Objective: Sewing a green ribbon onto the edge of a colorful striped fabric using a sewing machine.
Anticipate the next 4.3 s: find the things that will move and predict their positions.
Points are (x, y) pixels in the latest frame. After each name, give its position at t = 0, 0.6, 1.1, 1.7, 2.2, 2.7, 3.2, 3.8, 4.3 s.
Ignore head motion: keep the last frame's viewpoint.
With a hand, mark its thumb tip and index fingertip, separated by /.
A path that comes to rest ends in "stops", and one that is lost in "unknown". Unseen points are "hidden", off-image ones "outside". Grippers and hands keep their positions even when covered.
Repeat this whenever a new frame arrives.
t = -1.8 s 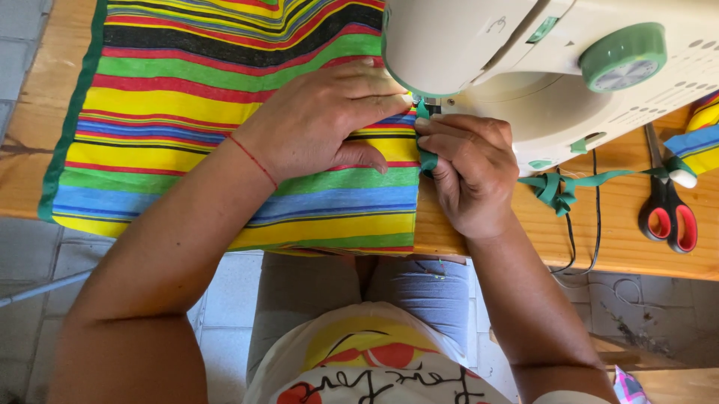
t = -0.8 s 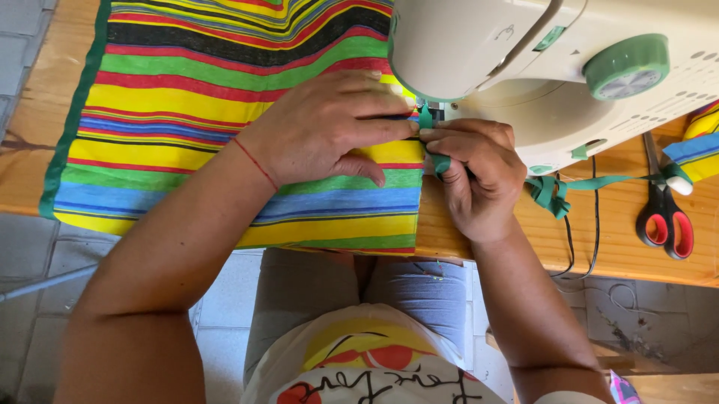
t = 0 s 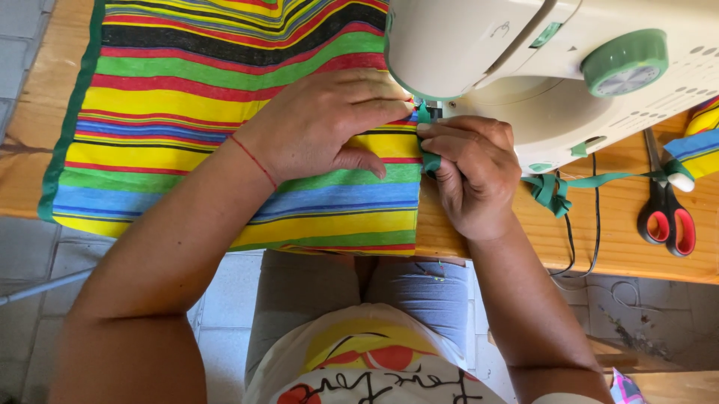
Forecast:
green ribbon: (430, 160) (428, 157) (440, 155) (442, 159) (439, 160) (435, 162) (432, 158) (429, 158) (442, 152)
left hand: (390, 179)/(410, 109) (388, 172)/(406, 105) (384, 199)/(410, 127) (386, 196)/(412, 130) (387, 193)/(412, 130) (386, 188)/(408, 107) (388, 178)/(408, 102) (387, 209)/(407, 126) (389, 207)/(416, 131)

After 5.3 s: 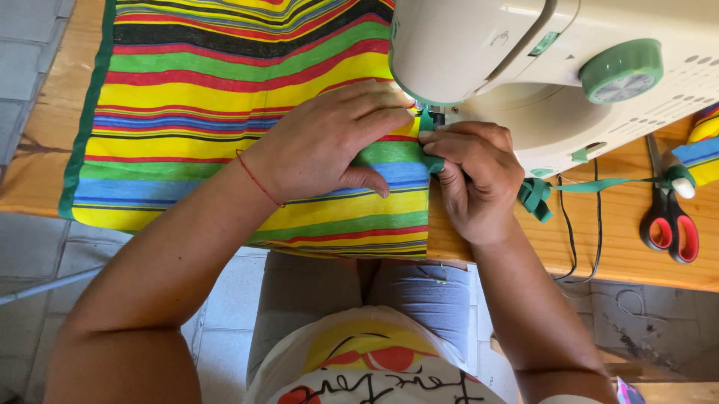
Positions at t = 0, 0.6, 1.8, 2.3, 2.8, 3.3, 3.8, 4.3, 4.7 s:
green ribbon: (434, 163) (431, 163) (440, 156) (434, 157) (430, 159) (429, 157) (427, 158) (446, 155) (438, 161)
left hand: (393, 204)/(409, 122) (392, 192)/(411, 116) (400, 193)/(416, 129) (402, 191)/(414, 130) (402, 189)/(405, 129) (399, 180)/(404, 128) (390, 189)/(408, 130) stops

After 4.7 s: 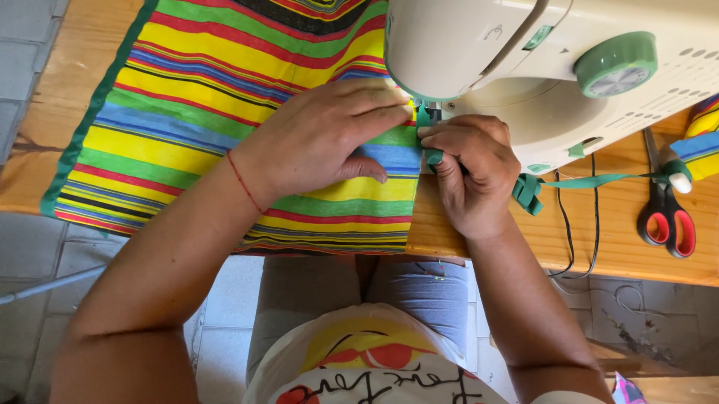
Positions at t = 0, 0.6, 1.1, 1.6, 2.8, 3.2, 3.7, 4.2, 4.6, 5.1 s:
green ribbon: (434, 157) (429, 155) (427, 154) (419, 157) (432, 159) (431, 159) (427, 156) (444, 153) (447, 156) (437, 159)
left hand: (385, 185)/(405, 117) (385, 178)/(406, 108) (387, 176)/(403, 105) (390, 186)/(406, 109) (387, 179)/(406, 106) (388, 176)/(403, 102) (388, 179)/(401, 99) (386, 209)/(405, 131) (391, 204)/(406, 131) (386, 192)/(401, 110)

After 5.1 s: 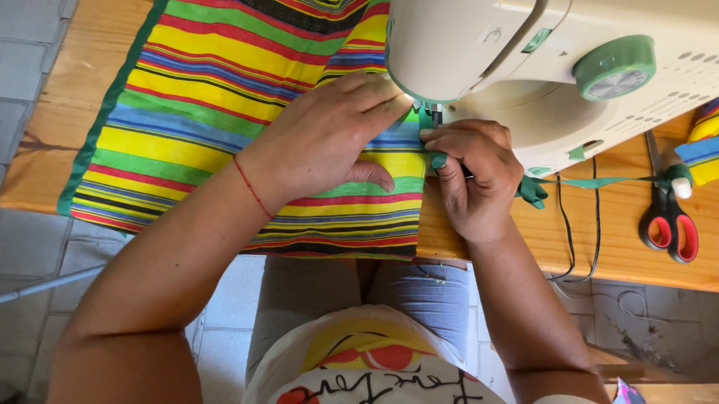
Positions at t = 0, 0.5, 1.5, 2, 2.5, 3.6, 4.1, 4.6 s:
green ribbon: (437, 160) (433, 159) (458, 157) (466, 153) (445, 162) (437, 161) (434, 161) (467, 159)
left hand: (387, 193)/(402, 112) (387, 186)/(402, 108) (385, 215)/(407, 129) (385, 206)/(406, 129) (387, 203)/(402, 118) (390, 180)/(400, 108) (390, 182)/(397, 106) (384, 219)/(407, 145)
right hand: (439, 156)/(432, 148) (435, 156)/(428, 145) (460, 155)/(452, 146) (467, 148)/(460, 147) (448, 158)/(438, 155) (439, 158)/(432, 148) (435, 158)/(431, 145) (467, 148)/(452, 143)

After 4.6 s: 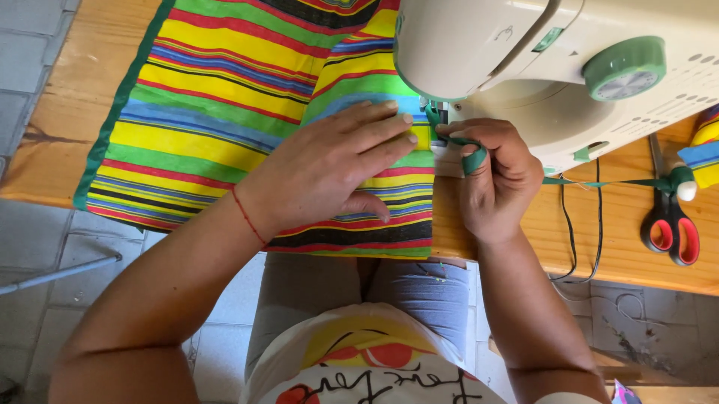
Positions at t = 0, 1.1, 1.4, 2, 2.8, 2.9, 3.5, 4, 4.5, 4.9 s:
green ribbon: (473, 158) (451, 165) (449, 163) (445, 159) (446, 158) (445, 159) (443, 160) (443, 157) (431, 153) (494, 120)
left hand: (388, 217)/(412, 143) (395, 188)/(413, 107) (396, 187)/(413, 106) (399, 186)/(410, 103) (396, 217)/(416, 131) (396, 213)/(414, 126) (394, 191)/(414, 113) (393, 187)/(415, 111) (390, 203)/(415, 114) (402, 207)/(420, 140)
right hand: (473, 147)/(458, 142) (448, 156)/(437, 150) (445, 154)/(436, 147) (445, 151)/(440, 144) (450, 152)/(447, 149) (448, 150)/(447, 149) (447, 154)/(445, 151) (447, 146)/(447, 148) (433, 147)/(443, 142) (499, 112)/(488, 115)

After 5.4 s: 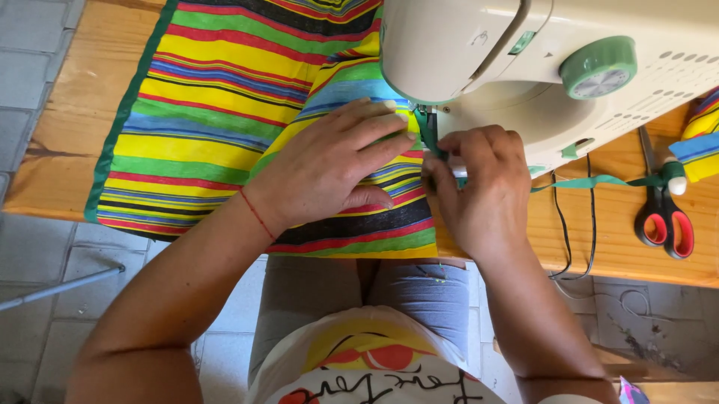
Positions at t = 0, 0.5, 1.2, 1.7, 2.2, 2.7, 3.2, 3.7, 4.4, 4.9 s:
green ribbon: (438, 151) (444, 144) (459, 163) (429, 182) (417, 162) (431, 160) (445, 142) (425, 160) (421, 161) (418, 157)
left hand: (396, 204)/(410, 144) (394, 205)/(411, 143) (396, 197)/(410, 144) (405, 201)/(418, 148) (401, 206)/(409, 151) (391, 194)/(403, 128) (389, 189)/(402, 132) (392, 183)/(398, 115) (386, 180)/(399, 109) (385, 190)/(396, 107)
right hand: (434, 156)/(446, 146) (440, 151)/(448, 141) (439, 152)/(440, 145) (438, 181)/(429, 166) (421, 149)/(415, 133) (436, 140)/(422, 135) (445, 119)/(437, 119) (431, 148)/(421, 145) (427, 150)/(419, 146) (425, 147)/(419, 141)

